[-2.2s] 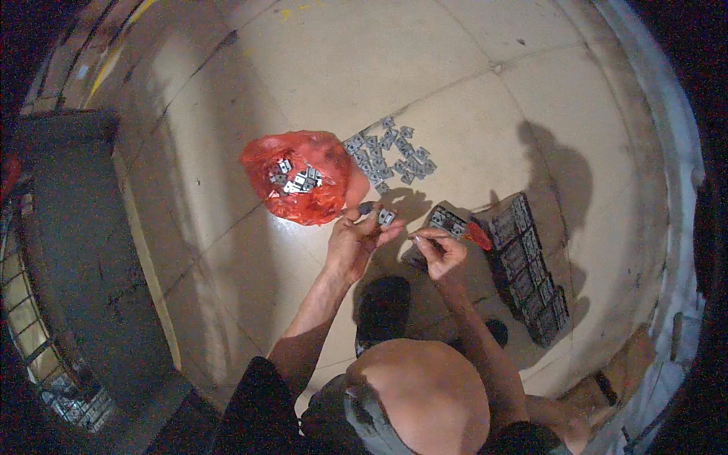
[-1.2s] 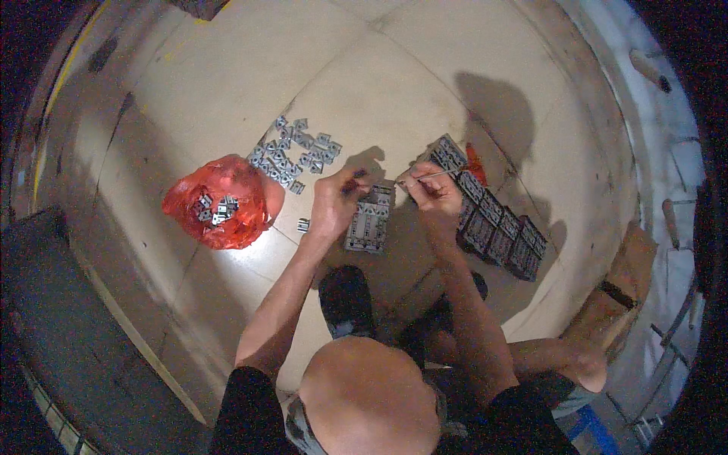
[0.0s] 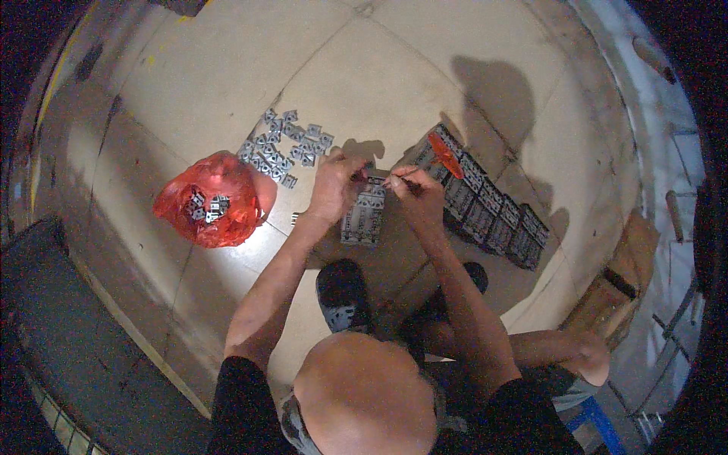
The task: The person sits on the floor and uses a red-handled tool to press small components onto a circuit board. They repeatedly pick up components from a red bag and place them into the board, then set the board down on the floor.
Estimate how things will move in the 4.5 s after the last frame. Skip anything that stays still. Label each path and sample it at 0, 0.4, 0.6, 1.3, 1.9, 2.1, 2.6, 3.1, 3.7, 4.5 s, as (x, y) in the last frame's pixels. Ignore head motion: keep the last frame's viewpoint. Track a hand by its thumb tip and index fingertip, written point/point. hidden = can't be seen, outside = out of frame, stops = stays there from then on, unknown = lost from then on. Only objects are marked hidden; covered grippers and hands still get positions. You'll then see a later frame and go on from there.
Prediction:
red T-handle tool: (438, 158) (402, 162) (390, 171) (388, 182) (390, 173) (379, 177) (389, 166) (377, 158) (368, 169) hidden
left hand: (361, 185)/(368, 164) (367, 196)/(345, 166) (365, 198)/(344, 168) (362, 196)/(345, 176) (361, 208)/(342, 188) (361, 208)/(342, 189) (363, 205)/(342, 183) (366, 198)/(341, 178) (362, 197)/(334, 180) (375, 242)/(348, 189)
right hand: (392, 179)/(392, 178) (373, 180)/(373, 175) (372, 184)/(369, 179) (368, 186)/(372, 178) (370, 184)/(366, 181) (365, 186)/(365, 179) (404, 168)/(395, 146) (370, 177)/(372, 153) (367, 206)/(382, 191) (364, 194)/(366, 189)

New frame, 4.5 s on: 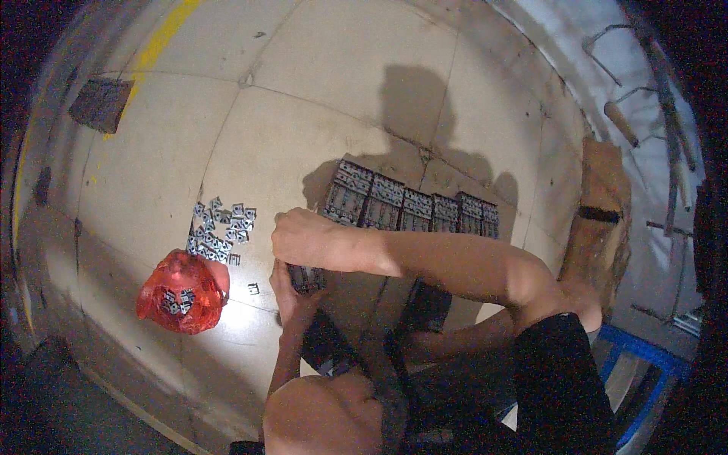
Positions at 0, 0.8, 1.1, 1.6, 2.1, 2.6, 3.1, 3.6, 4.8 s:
red T-handle tool: hidden hidden hidden (296, 245) (329, 217) (309, 235) (301, 226) (294, 217) (312, 228)
gray rectangular board block: (306, 271) (311, 273) (309, 262) (309, 261) (309, 258) (306, 262) (304, 264) (302, 248) (308, 246)
left hand: (327, 285)/(286, 248) (336, 289)/(292, 257) (337, 289)/(294, 258) (332, 289)/(304, 248) (332, 295)/(328, 270) (334, 287)/(288, 265) (334, 278)/(287, 260) (338, 258)/(287, 245) (305, 248)/(276, 227)
right hand: (295, 250)/(296, 245) (287, 241)/(294, 233) (296, 237)/(301, 230) (294, 239)/(288, 233) (316, 224)/(317, 200) (306, 246)/(302, 228) (303, 248)/(295, 225) (299, 238)/(290, 208) (300, 237)/(300, 229)

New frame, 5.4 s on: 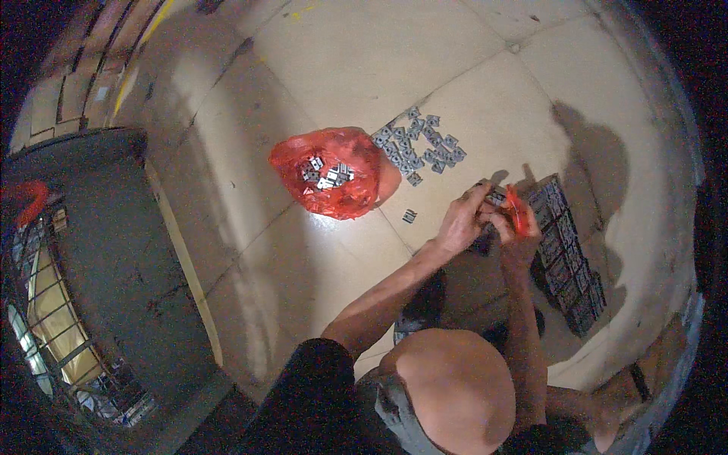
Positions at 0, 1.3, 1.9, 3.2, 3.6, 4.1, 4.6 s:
red T-handle tool: (515, 210) (487, 254) (541, 247) (552, 227) (551, 227) (542, 225) (546, 225)
small square metal component: hidden hidden hidden hidden hidden (339, 171) (380, 176)
left hand: (483, 214)/(488, 181) (479, 229)/(490, 209) (473, 221)/(480, 195) (382, 189)/(373, 178) (338, 155)/(336, 145) (341, 173)/(326, 159) (381, 185)/(364, 165)
right hand: (497, 211)/(498, 204) (475, 234)/(477, 222) (511, 222)/(499, 218) (519, 215)/(508, 216) (516, 214)/(506, 219) (509, 217)/(503, 218) (508, 217)/(501, 218)

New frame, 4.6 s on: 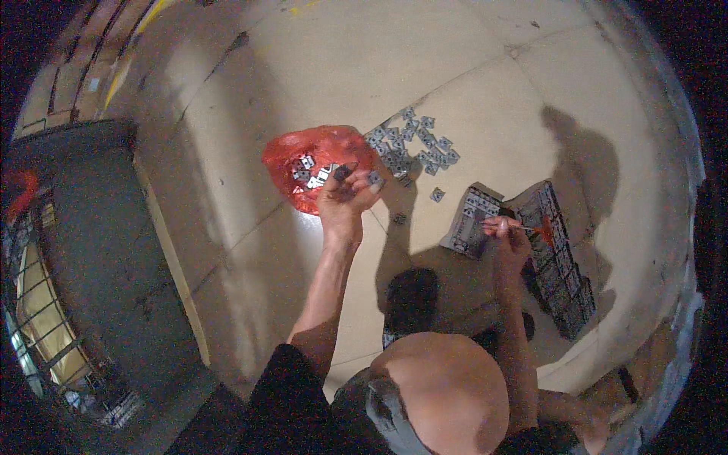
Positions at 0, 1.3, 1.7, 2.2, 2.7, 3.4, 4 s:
red T-handle tool: (538, 230) (542, 230) (538, 230) (536, 229) (534, 228) (490, 211) (503, 205)
small square metal component: (373, 177) (477, 208) (474, 209) (471, 210) (473, 211) hidden hidden
left hand: (373, 186)/(356, 165) (474, 213)/(478, 199) (471, 209)/(469, 195) (470, 210)/(470, 199) (468, 210)/(472, 197) (462, 222)/(455, 191) (467, 218)/(453, 187)
right hand: (501, 221)/(493, 221) (510, 218)/(499, 219) (507, 219)/(499, 218) (505, 219)/(496, 219) (501, 218)/(495, 217) (478, 211)/(481, 207) (481, 212)/(479, 209)

